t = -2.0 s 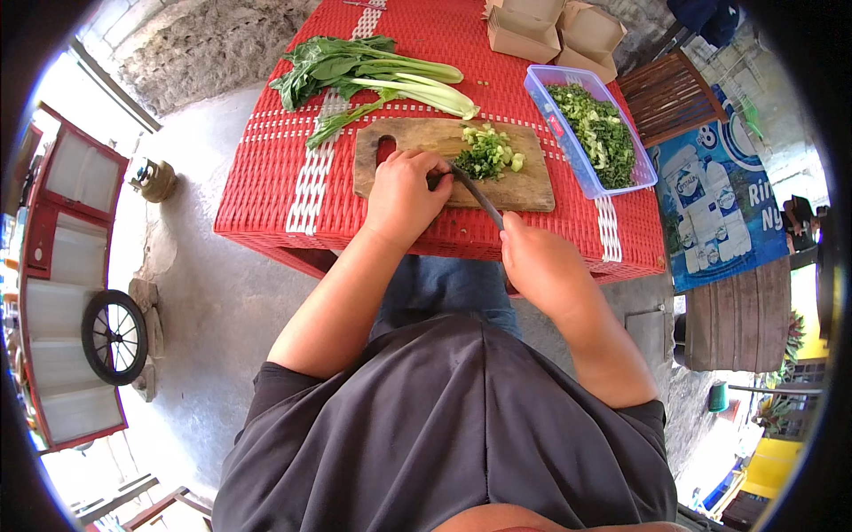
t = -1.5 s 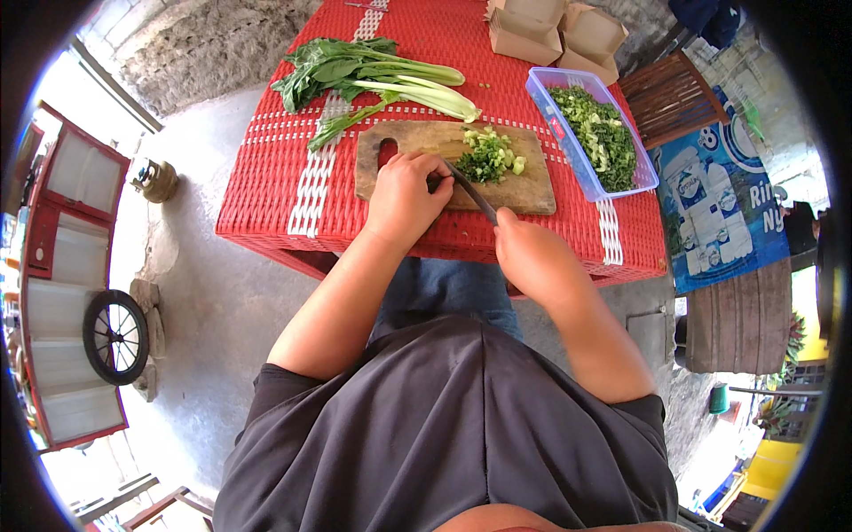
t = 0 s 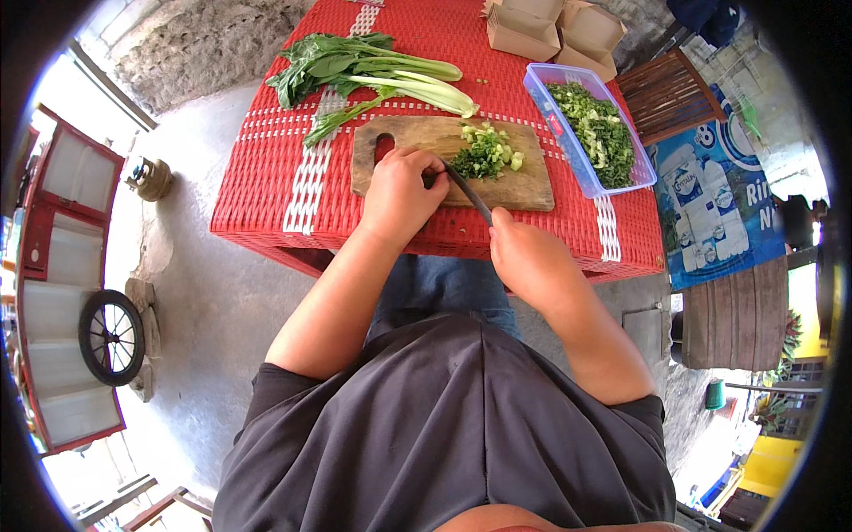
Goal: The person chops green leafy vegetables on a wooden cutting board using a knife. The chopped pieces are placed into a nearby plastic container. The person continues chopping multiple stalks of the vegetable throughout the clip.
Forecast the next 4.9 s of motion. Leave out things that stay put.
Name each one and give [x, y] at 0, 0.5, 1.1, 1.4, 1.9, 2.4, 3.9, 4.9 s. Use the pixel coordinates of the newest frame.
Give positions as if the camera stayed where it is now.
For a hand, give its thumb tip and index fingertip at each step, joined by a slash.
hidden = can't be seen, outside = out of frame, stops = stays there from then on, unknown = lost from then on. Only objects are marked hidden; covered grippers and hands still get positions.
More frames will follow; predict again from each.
right hand: [495, 234]/[503, 231] [493, 229]/[502, 228] [482, 220]/[489, 218] [497, 238]/[504, 236] [506, 228]/[514, 226] [502, 235]/[505, 230] stops

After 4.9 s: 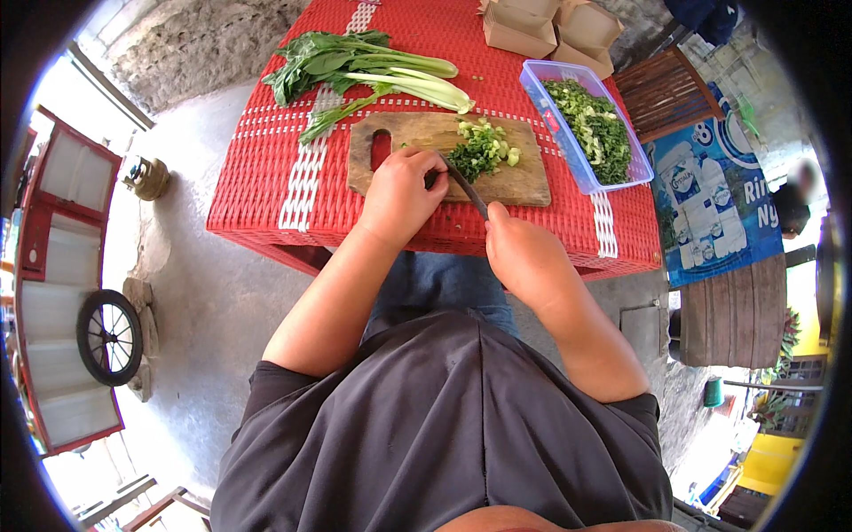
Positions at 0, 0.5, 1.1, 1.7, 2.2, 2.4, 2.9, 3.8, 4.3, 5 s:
kitchen knife: [473, 196] [465, 189] [467, 194] [469, 193] [459, 190] [461, 189] [462, 193] [462, 194] [456, 191] [454, 190]
right hand: [494, 230]/[499, 225] [490, 223]/[494, 218] [491, 230]/[494, 224] [488, 226]/[497, 224] [480, 222]/[487, 218] [480, 219]/[490, 216] [484, 229]/[490, 225] [482, 227]/[490, 226] [476, 220]/[486, 217] [473, 220]/[484, 221]

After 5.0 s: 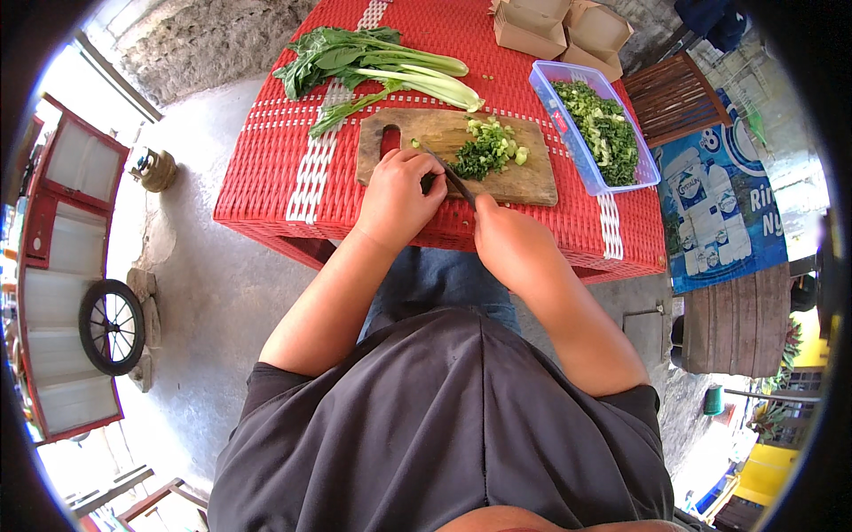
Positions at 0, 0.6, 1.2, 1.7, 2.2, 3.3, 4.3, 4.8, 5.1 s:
kitchen knife: [462, 188] [467, 193] [460, 187] [461, 191] [458, 186] [456, 192] [460, 196] [454, 191] [494, 188]
right hand: [480, 217]/[491, 219] [485, 226]/[496, 223] [479, 217]/[487, 213] [484, 226]/[490, 222] [476, 216]/[487, 214] [477, 223]/[486, 220] [481, 230]/[490, 227] [477, 221]/[486, 221] [508, 218]/[517, 222]

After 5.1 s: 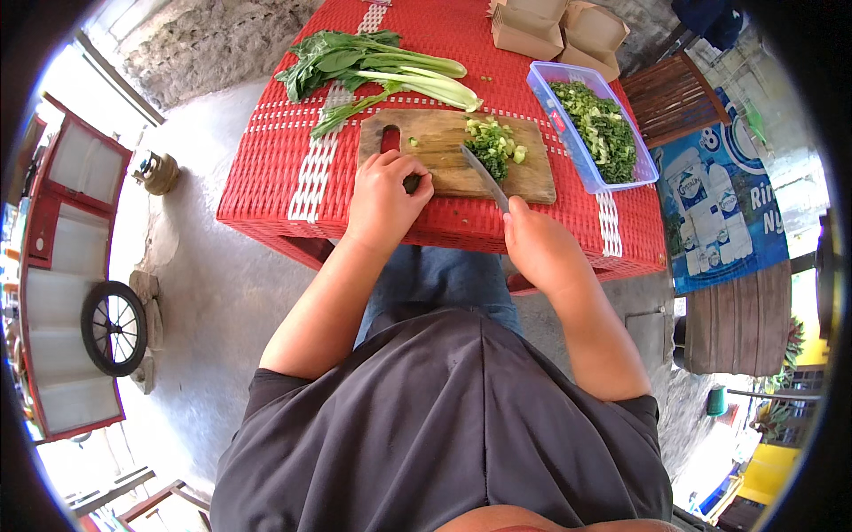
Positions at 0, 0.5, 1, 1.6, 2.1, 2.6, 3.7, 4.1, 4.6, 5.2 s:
kitchen knife: [494, 188] [488, 184] [504, 173] [486, 173] [495, 184] [486, 175] [494, 186] [493, 188] [498, 196] [491, 187]
small bunch of green leaves: [413, 184] [420, 181] [455, 161] [456, 163] [455, 164] [453, 164] stops
left hand: [426, 180]/[420, 175] [434, 179]/[427, 171] [466, 162]/[459, 155] [465, 162]/[462, 156] [462, 165]/[460, 155] [462, 164]/[460, 156] [459, 165]/[457, 158] stops
right hand: [508, 216]/[517, 221] [504, 211]/[514, 217] [514, 201]/[523, 201] [509, 205]/[509, 199] [514, 220]/[520, 216] [509, 208]/[511, 204] [517, 218]/[521, 216] [515, 223]/[522, 221] [519, 229]/[526, 229] [513, 221]/[519, 218]

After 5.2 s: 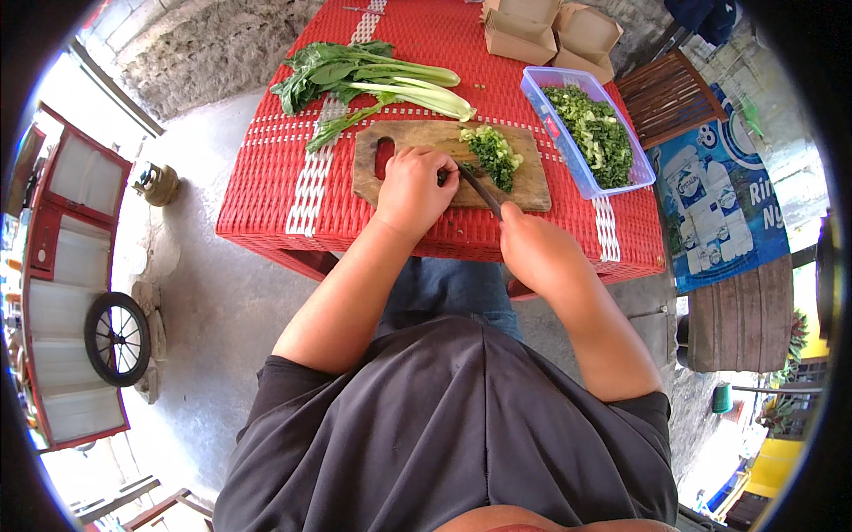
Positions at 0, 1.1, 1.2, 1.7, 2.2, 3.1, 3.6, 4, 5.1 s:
small bunch of green leaves: [443, 177] [439, 180] [441, 181] [438, 179] [438, 181] [438, 184] [431, 181] stops

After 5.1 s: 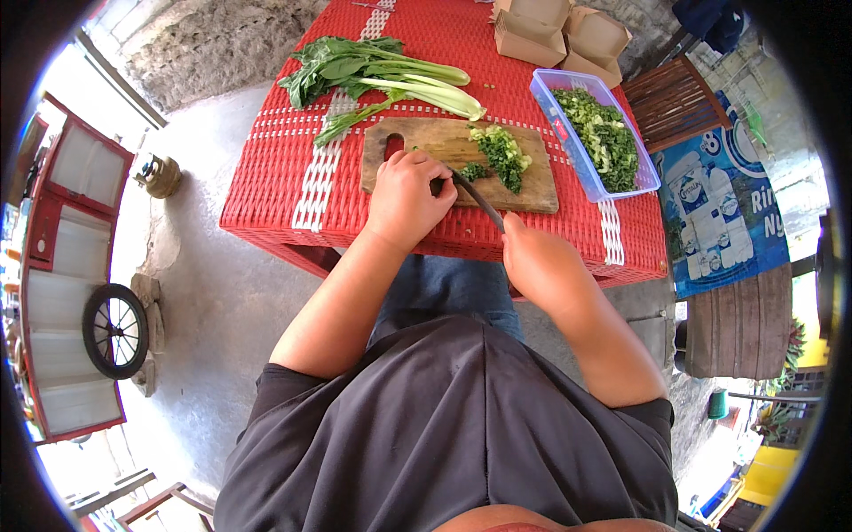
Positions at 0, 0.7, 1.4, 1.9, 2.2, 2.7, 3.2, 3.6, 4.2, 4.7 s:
right hand: [511, 239]/[516, 236] [510, 234]/[514, 232] [515, 240]/[523, 235] [504, 233]/[511, 231] [513, 240]/[519, 238] [507, 239]/[515, 235] [496, 231]/[503, 229] [507, 240]/[515, 236] [493, 231]/[500, 229] [507, 240]/[517, 237]

